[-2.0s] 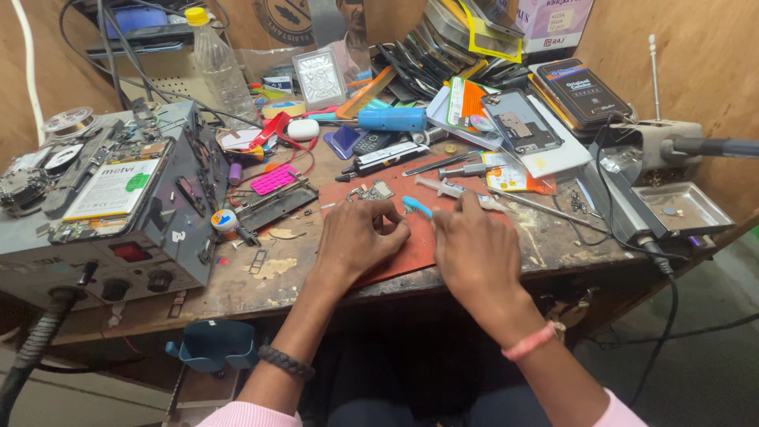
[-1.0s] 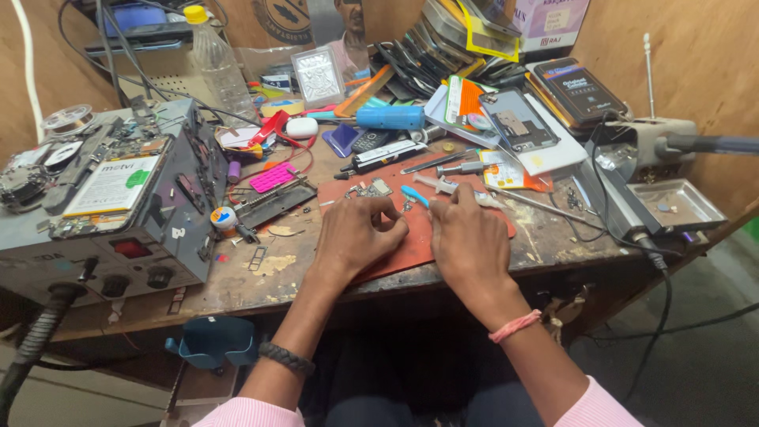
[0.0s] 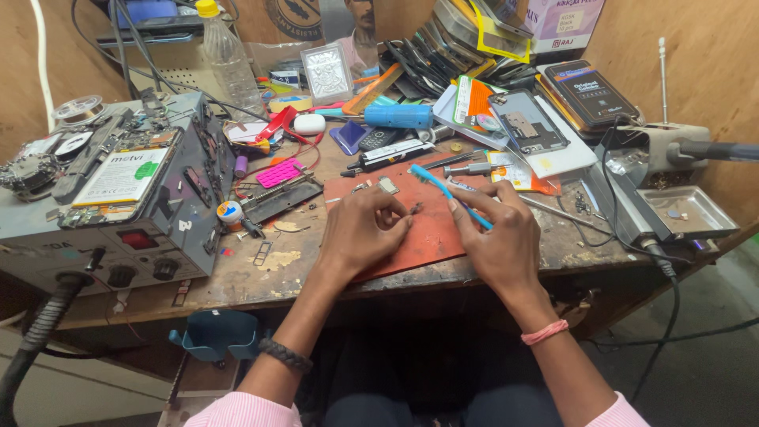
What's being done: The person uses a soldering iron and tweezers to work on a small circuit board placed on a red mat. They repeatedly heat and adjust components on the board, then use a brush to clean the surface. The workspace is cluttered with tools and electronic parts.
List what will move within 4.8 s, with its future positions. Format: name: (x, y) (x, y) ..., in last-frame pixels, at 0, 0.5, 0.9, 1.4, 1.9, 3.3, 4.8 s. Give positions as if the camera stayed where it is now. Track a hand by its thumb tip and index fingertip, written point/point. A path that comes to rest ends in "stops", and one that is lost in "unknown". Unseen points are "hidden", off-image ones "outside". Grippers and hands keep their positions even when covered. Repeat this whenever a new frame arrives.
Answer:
blue toothbrush: (451, 196) (444, 215) (444, 232) (480, 195) (468, 206) (441, 194) (441, 194)
metal tweezers: (446, 161) (446, 161) (446, 161) (446, 161) (446, 161) (446, 161) (465, 207)
right hand: (455, 205)/(455, 186) (452, 225)/(457, 221) (453, 245)/(458, 241) (488, 204)/(490, 194) (478, 211)/(474, 196) (467, 169)/(461, 161) (447, 218)/(446, 205)

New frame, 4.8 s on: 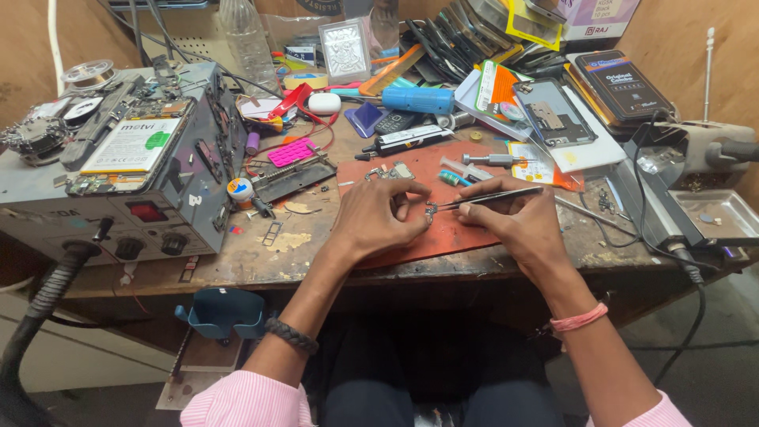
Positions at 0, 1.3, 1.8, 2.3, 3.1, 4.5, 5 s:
metal tweezers: (489, 197) (486, 200) (486, 200) (486, 201) (485, 201) (507, 189) (501, 195)
right hand: (466, 208)/(466, 194) (461, 211)/(459, 198) (461, 212)/(459, 197) (462, 212)/(460, 198) (462, 207)/(460, 198) (483, 191)/(485, 181) (478, 199)/(480, 189)

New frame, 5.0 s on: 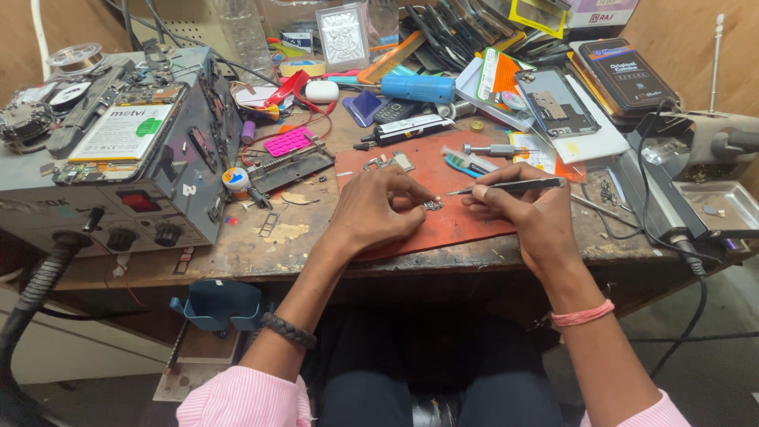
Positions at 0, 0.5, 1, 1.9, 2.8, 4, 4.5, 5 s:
metal tweezers: (505, 186) (498, 182) (505, 175) (498, 179) (465, 164) (471, 192) stops
grey-blue soldering iron: (744, 140) (744, 140) (744, 140) (744, 140) (744, 140) hidden outside outside
right hand: (481, 190)/(483, 180) (479, 180)/(479, 171) (486, 177)/(485, 161) (482, 181)/(478, 175) (467, 191)/(483, 186) outside (741, 197)/(741, 194) (736, 183)/(742, 195)

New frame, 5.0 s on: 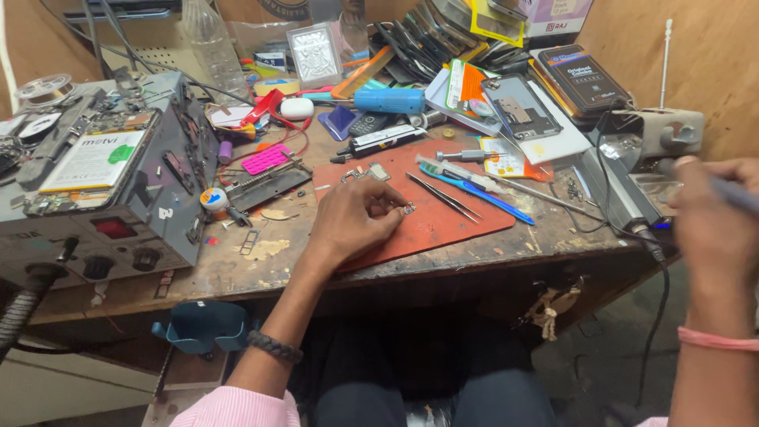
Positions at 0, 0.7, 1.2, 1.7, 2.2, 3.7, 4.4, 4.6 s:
grey-blue soldering iron: (733, 193) (739, 202) (737, 197) (743, 191) (755, 190) (726, 226) (522, 212) (524, 213)
right hand: (684, 173)/(691, 183) (674, 173)/(688, 166) (671, 172)/(688, 171) (672, 173)/(687, 164) (691, 153)/(691, 184) (693, 196)/(692, 175) (459, 206)/(455, 204) (461, 208)/(461, 207)

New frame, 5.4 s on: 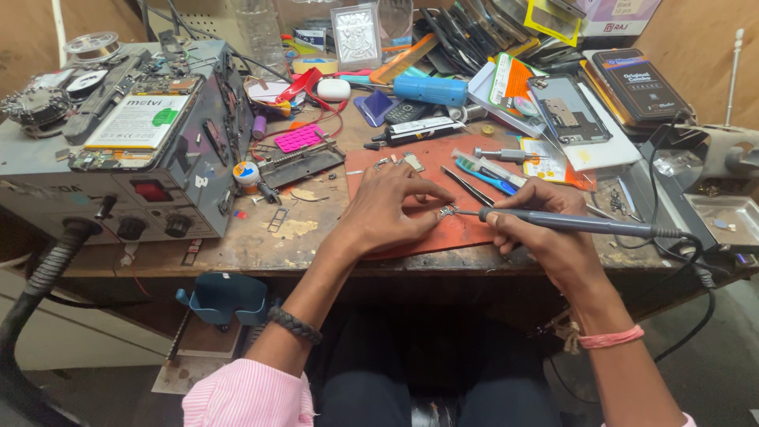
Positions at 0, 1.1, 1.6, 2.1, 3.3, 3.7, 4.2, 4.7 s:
grey-blue soldering iron: (563, 223) (562, 223) (561, 229) (556, 232) (567, 208) (568, 205) (574, 208) (565, 209)
left hand: (435, 218)/(446, 200) (434, 218)/(447, 201) (434, 218)/(446, 201) (434, 218)/(447, 200) (434, 220)/(436, 210) (436, 218)/(434, 211) stops
right hand: (493, 216)/(497, 211) (493, 215)/(497, 211) (490, 220)/(496, 215) (488, 223)/(493, 218) (497, 209)/(495, 196) (495, 203)/(499, 200) (502, 198)/(505, 208) (498, 205)/(498, 194)

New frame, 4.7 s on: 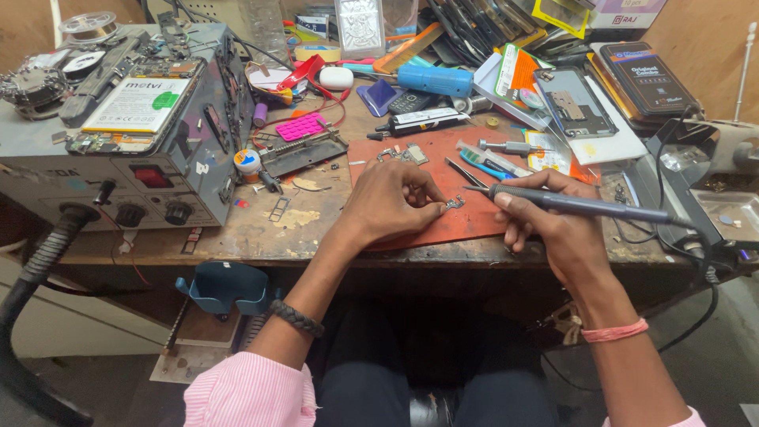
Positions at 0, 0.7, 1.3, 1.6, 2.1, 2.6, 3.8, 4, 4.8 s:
grey-blue soldering iron: (572, 204) (572, 210) (568, 212) (568, 212) (569, 213) (568, 213) (568, 213) (569, 213) (554, 239)
right hand: (504, 199)/(504, 188) (502, 205)/(507, 200) (496, 207)/(500, 204) (498, 208)/(502, 204) (497, 208)/(501, 204) (497, 209)/(502, 205) (497, 209)/(502, 204) (498, 207)/(502, 205) (488, 223)/(492, 217)

